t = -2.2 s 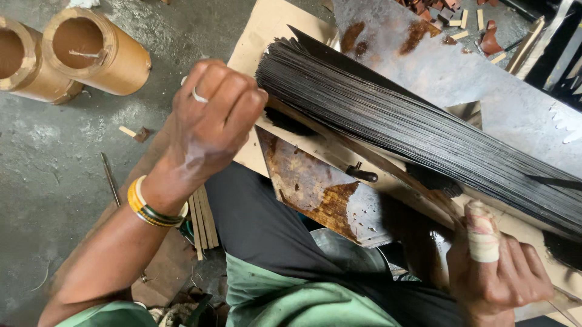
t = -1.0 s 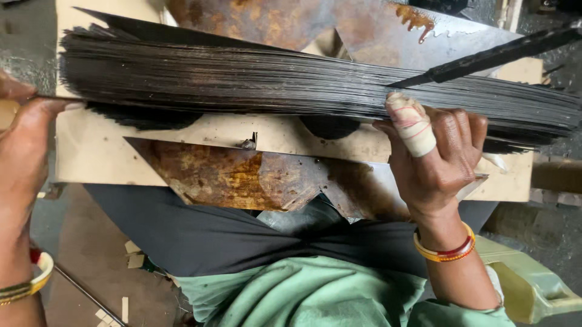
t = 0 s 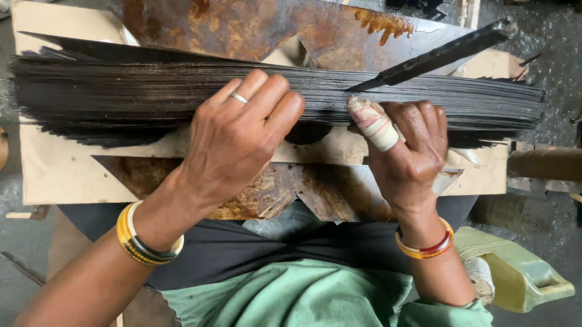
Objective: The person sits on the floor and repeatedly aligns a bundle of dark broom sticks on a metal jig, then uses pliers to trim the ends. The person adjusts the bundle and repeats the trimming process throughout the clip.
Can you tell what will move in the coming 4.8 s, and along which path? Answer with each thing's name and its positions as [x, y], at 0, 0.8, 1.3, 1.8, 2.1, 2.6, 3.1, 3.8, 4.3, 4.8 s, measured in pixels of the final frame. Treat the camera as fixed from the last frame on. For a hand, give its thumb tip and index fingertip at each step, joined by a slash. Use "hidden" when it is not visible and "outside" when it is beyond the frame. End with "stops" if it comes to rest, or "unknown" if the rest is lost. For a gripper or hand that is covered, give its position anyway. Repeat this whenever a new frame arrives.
thin notched steel lamination sheet: [296, 180] [296, 180] [296, 180] [296, 180] [296, 188] [301, 212] [339, 200] [359, 137] [350, 132] [337, 135]
left hand: [285, 114]/[283, 108] [200, 141]/[232, 70] [223, 130]/[269, 120] [236, 167]/[221, 146] [282, 222]/[273, 168] [283, 224]/[290, 197] [287, 218]/[314, 198] [336, 136]/[362, 121] [331, 129]/[372, 108] [345, 144]/[350, 136]
right hand: [369, 117]/[356, 105] [378, 130]/[417, 68] [394, 151]/[431, 108] [360, 181]/[388, 147] [314, 226]/[329, 170] [339, 228]/[339, 192] [489, 206]/[486, 172] [547, 134]/outside [549, 134]/outside [519, 137]/[579, 109]

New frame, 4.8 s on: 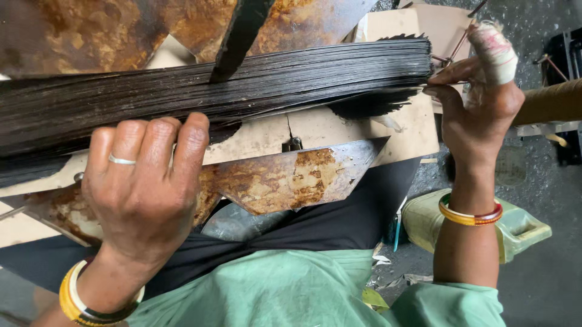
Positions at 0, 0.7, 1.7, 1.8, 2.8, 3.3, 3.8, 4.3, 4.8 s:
thin notched steel lamination sheet: [218, 124] [197, 143] [198, 135] [191, 132] hidden hidden hidden hidden hidden
left hand: [192, 134]/[193, 124] [214, 115]/[212, 122] [156, 120]/[148, 127] [151, 122]/[145, 124] [39, 188]/[27, 173] [84, 220]/[82, 202] [33, 184]/[28, 182] [36, 169]/[31, 169] [45, 181]/[51, 174]
right hand: [430, 84]/[468, 40] [465, 91]/[501, 57] [435, 101]/[449, 83] [419, 95]/[439, 65] [314, 118]/[266, 126] [290, 138]/[251, 136] [304, 120]/[260, 118] [436, 48]/outside [339, 41]/outside

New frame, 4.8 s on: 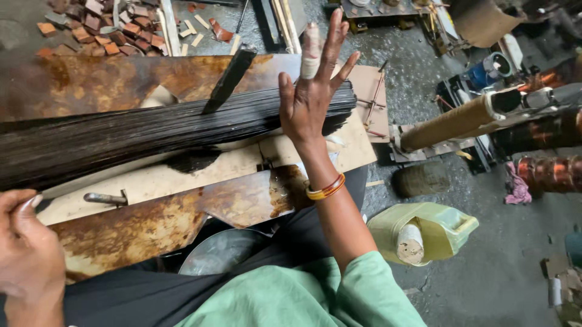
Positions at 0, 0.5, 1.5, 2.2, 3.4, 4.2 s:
tin snips with teal handles: [360, 234] [360, 234] [360, 234] [364, 228] [348, 243] [347, 249]
left hand: [26, 216]/[34, 208] [18, 216]/[17, 209] [207, 180]/[206, 159] unknown
right hand: [286, 75]/[312, 37] [412, 59]/[471, 40] [358, 227]/[358, 219] [348, 231]/[370, 217] [338, 247]/[335, 246] [342, 271]/[354, 249]

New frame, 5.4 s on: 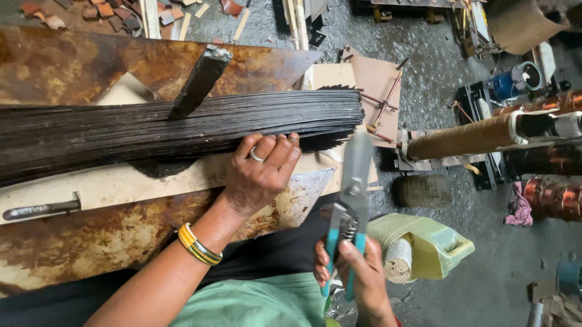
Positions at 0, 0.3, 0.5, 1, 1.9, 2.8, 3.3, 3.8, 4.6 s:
tin snips with teal handles: [349, 213] [344, 210] [333, 207] [355, 222] [324, 197] [357, 214] [355, 251] [378, 219] [282, 214]
left hand: [293, 140]/[291, 143] [293, 138]/[291, 139] [292, 138]/[291, 139] [293, 142]/[296, 134] [293, 139]/[291, 139] [294, 147]/[295, 137] [210, 257]/[212, 228] [90, 192]/[85, 168] [106, 170]/[98, 161]
right hand: [346, 242]/[329, 239] [344, 242]/[327, 236] [338, 241]/[317, 229] [347, 254]/[316, 231] [339, 236]/[306, 230] [361, 242]/[324, 223] [348, 248]/[346, 251] [343, 253]/[384, 229] [257, 246]/[271, 208]

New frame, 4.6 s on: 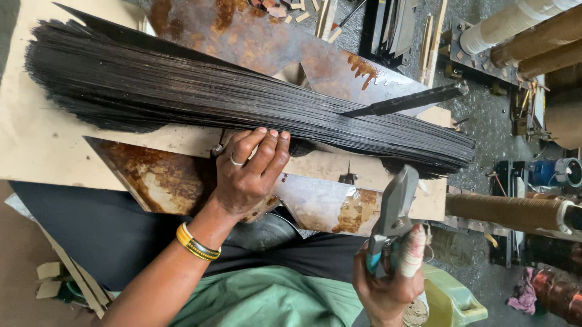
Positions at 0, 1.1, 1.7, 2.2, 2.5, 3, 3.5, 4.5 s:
thin notched steel lamination sheet: [277, 188] [277, 188] [277, 188] [277, 188] [277, 188] [282, 190] [289, 197] [298, 186]
tin snips with teal handles: [391, 223] [336, 249] [395, 211] [386, 279] hidden hidden hidden hidden
left hand: [283, 145]/[286, 136] [280, 138]/[286, 133] [285, 133]/[287, 133] [274, 216]/[282, 176] [268, 230]/[268, 172] [267, 223]/[262, 178] [271, 231]/[267, 184] [45, 175]/[24, 189]
right hand: [363, 243]/[408, 215] [370, 279]/[366, 228] [414, 250]/[419, 208] [381, 269]/[380, 270] [407, 260]/[420, 262] [291, 231]/[315, 184] [305, 234]/[321, 186] [380, 207]/[381, 189]

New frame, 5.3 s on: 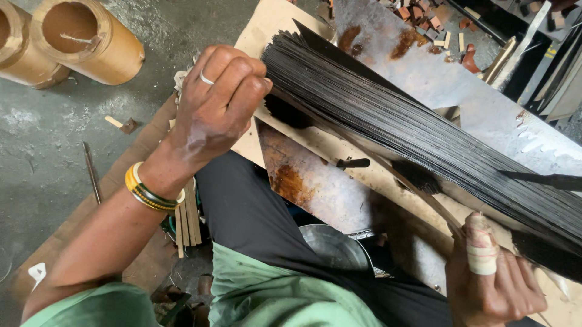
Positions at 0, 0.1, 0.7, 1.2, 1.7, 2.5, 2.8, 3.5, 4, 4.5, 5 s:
thin notched steel lamination sheet: [418, 193] [418, 186] [452, 195] [459, 211] [470, 218] [418, 208] [451, 218] [469, 216] [453, 209] [413, 181] [404, 177]
left hand: [262, 83]/[252, 89] [259, 81]/[250, 88] [297, 143]/[275, 129] [318, 174]/[320, 147] [316, 166]/[304, 138] [260, 110]/[236, 92] [259, 103]/[240, 99] [257, 106]/[240, 107] [277, 103]/[243, 100] [261, 100]/[243, 103] [262, 102]/[243, 103]
right hand: [466, 229]/[481, 213] [459, 216]/[473, 206] [483, 241]/[500, 223] [477, 257]/[493, 239] [480, 262]/[498, 243] [457, 247]/[480, 224] [489, 245]/[512, 220] [518, 242]/[539, 216] [503, 249]/[518, 224] [445, 221]/[466, 204] [430, 222]/[456, 207]

